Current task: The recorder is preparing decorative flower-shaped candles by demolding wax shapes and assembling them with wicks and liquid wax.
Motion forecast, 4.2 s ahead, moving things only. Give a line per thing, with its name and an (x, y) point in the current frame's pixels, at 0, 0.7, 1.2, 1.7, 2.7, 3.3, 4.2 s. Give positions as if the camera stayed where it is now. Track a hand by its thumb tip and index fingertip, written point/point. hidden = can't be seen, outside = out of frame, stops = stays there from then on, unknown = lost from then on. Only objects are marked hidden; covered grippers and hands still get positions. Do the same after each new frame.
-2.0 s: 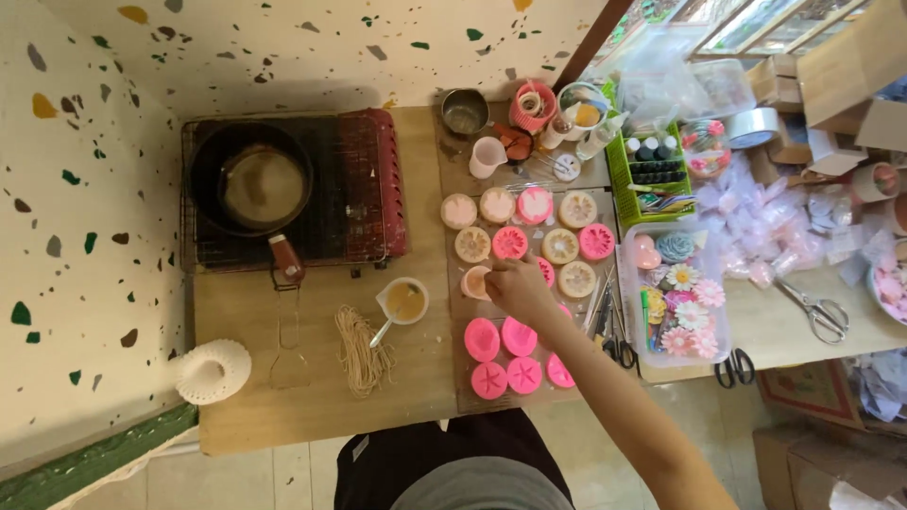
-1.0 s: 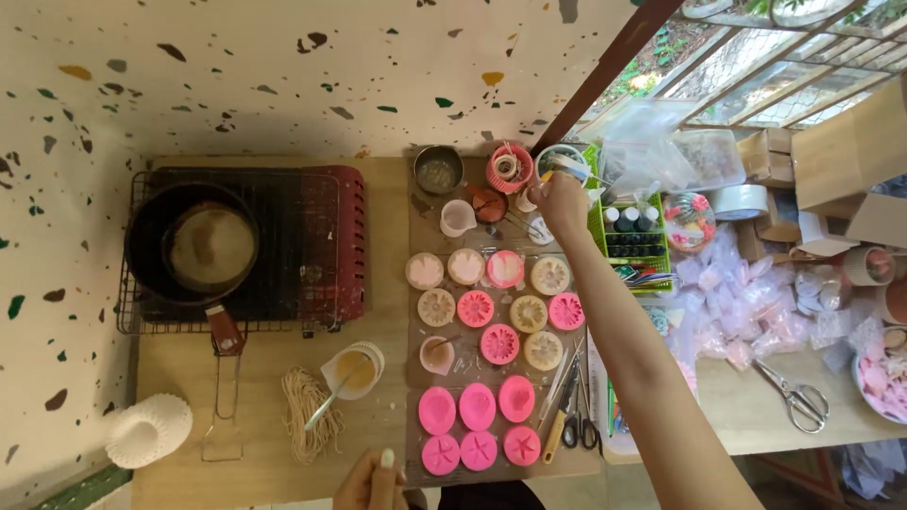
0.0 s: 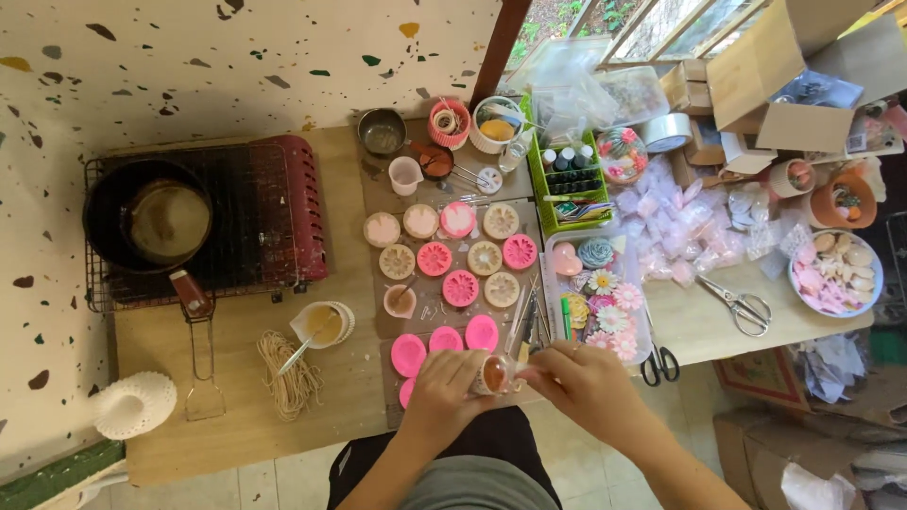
small glass bottle of amber liquid: (492, 374) (451, 335) (388, 349) (374, 359) (344, 379) (323, 384) (324, 375)
clear plastic pipette: (489, 200) (489, 200) (488, 193) (542, 117) (552, 189) (391, 302) (388, 312)
left hand: (494, 401)/(485, 352) (466, 371)/(439, 329) (405, 393)/(379, 359) unknown
right hand: (526, 383)/(531, 364) (524, 199)/(527, 197) (509, 204)/(508, 197) (572, 125)/(582, 120) (587, 193)/(581, 198) (416, 290)/(417, 285) (437, 296)/(435, 289)

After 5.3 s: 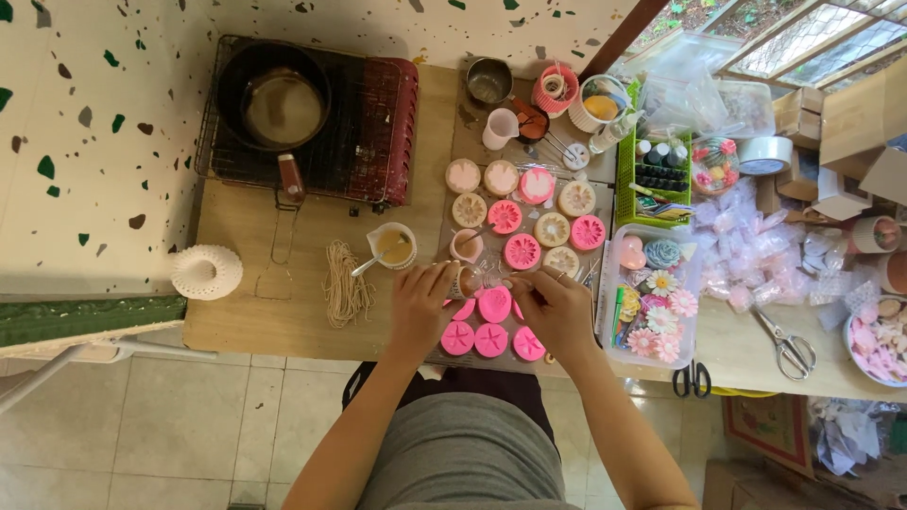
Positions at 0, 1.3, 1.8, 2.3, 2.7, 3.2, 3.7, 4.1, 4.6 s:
small glass bottle of amber liquid: (462, 280) (464, 282) (458, 278) (432, 262) (411, 279) (392, 294) stops
clear plastic pipette: (493, 280) (495, 278) (494, 274) (515, 247) (501, 245) stops
left hand: (463, 305)/(457, 263) (465, 305)/(458, 265) (460, 298)/(449, 260) (439, 279)/(421, 249) (424, 292)/(403, 265) (409, 303)/(382, 278) stops
right hand: (514, 281)/(516, 277) (519, 280)/(516, 271) (525, 273)/(521, 262) (552, 249)/(548, 247) (517, 246)/(520, 243) (510, 244)/(511, 241) stops

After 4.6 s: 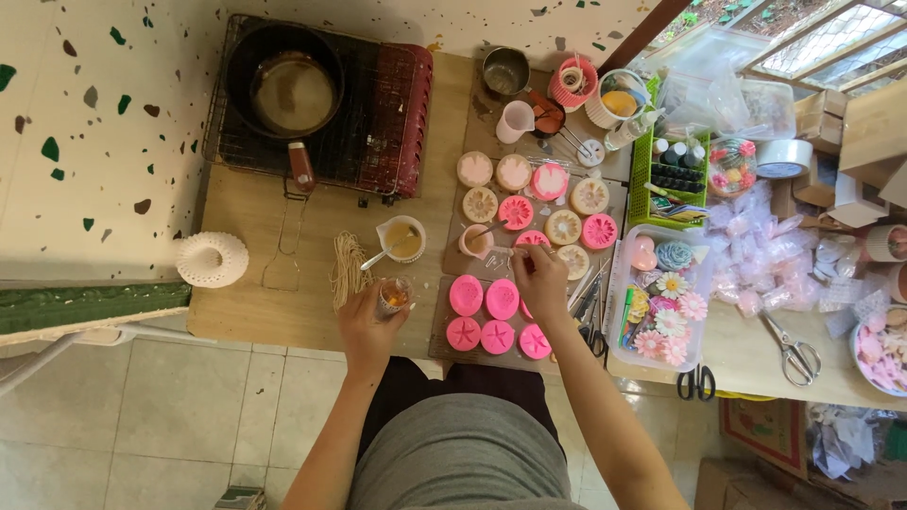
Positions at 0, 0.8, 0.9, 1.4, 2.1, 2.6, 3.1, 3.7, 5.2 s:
small glass bottle of amber liquid: (393, 296) (423, 278) (429, 277) (445, 276) (453, 278) (455, 277) (447, 264) (425, 274) (399, 295)
clear plastic pipette: (503, 249) (505, 243) (518, 250) (500, 280) (489, 281) (491, 281) (504, 271) (508, 249) (503, 252)
left hand: (411, 306)/(384, 280) (433, 294)/(412, 263) (435, 293)/(416, 259) (445, 296)/(437, 258) (449, 299)/(446, 259) (453, 298)/(447, 258) (445, 283)/(436, 246) (436, 290)/(415, 258) (416, 308)/(392, 281)
right hand: (515, 252)/(519, 249) (529, 254)/(531, 246) (547, 260)/(548, 251) (540, 287)/(542, 277) (509, 286)/(513, 276) (510, 287)/(515, 276) (534, 278)/(538, 268) (526, 251)/(528, 251) (515, 255)/(518, 252)

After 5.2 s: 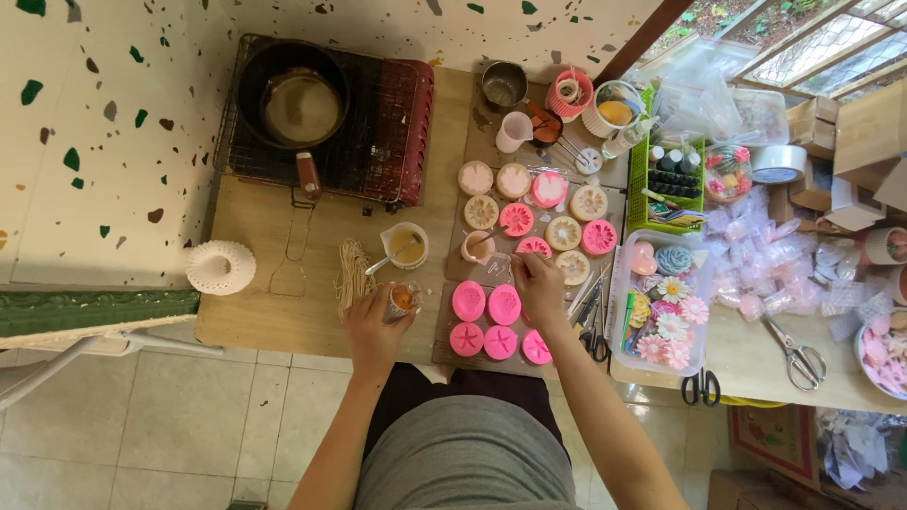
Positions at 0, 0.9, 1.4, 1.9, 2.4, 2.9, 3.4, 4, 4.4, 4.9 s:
small glass bottle of amber liquid: (401, 299) (405, 294) (417, 291) (417, 289) (416, 287) (403, 283) (388, 279) (356, 287) (354, 295) (356, 299)
clear plastic pipette: (502, 256) (465, 284) (441, 289) (439, 286) (443, 282) (440, 278) (437, 270) (438, 246) (432, 246) (438, 251)
left hand: (417, 311)/(394, 285) (416, 310)/(395, 279) (419, 308)/(406, 277) (418, 308)/(404, 272) (417, 306)/(404, 271) (406, 303)/(391, 268) (393, 298)/(376, 266) (370, 298)/(343, 275) (370, 304)/(343, 281) (373, 308)/(346, 285)
right hand: (513, 259)/(516, 256) (504, 290)/(501, 277) (464, 294)/(457, 283) (457, 293)/(454, 279) (458, 288)/(456, 273) (455, 286)/(448, 268) (455, 278)/(451, 265) (454, 248)/(456, 245) (450, 250)/(454, 249) (452, 256)/(457, 253)

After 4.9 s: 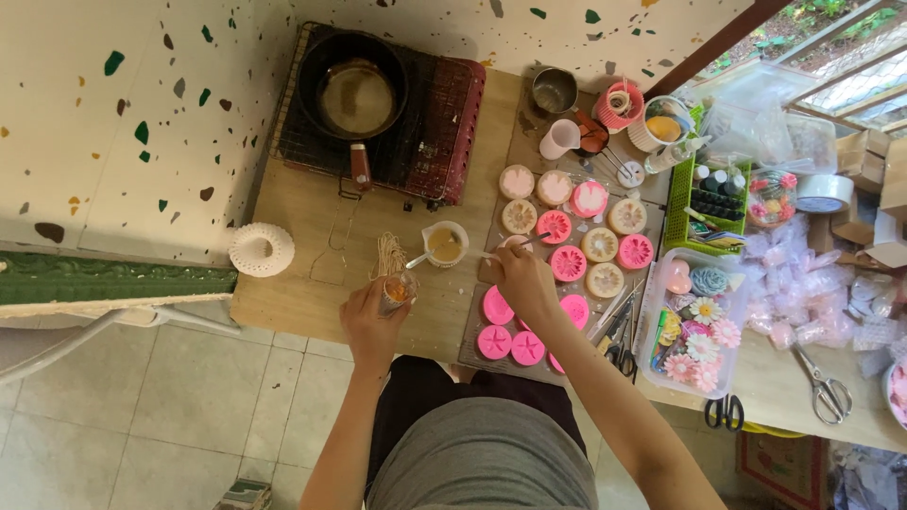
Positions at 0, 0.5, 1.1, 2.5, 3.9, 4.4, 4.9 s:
small glass bottle of amber liquid: (395, 293) (395, 294) (414, 272) (333, 299) (395, 259) (410, 258) (413, 254)
long metal spoon: (419, 259) (419, 259) (419, 259) (423, 254) (454, 280) (484, 267) (481, 264)
left hand: (410, 304)/(387, 278) (412, 303)/(392, 279) (430, 285)/(413, 262) (356, 297)/(328, 287) (408, 273)/(390, 242) (410, 279)/(406, 241) (408, 274)/(409, 239)
right hand: (494, 260)/(498, 257) (497, 267)/(501, 263) (687, 269)/(682, 270) (409, 273)/(410, 269) (476, 332)/(470, 313) (538, 280)/(520, 278) (537, 273)/(521, 273)

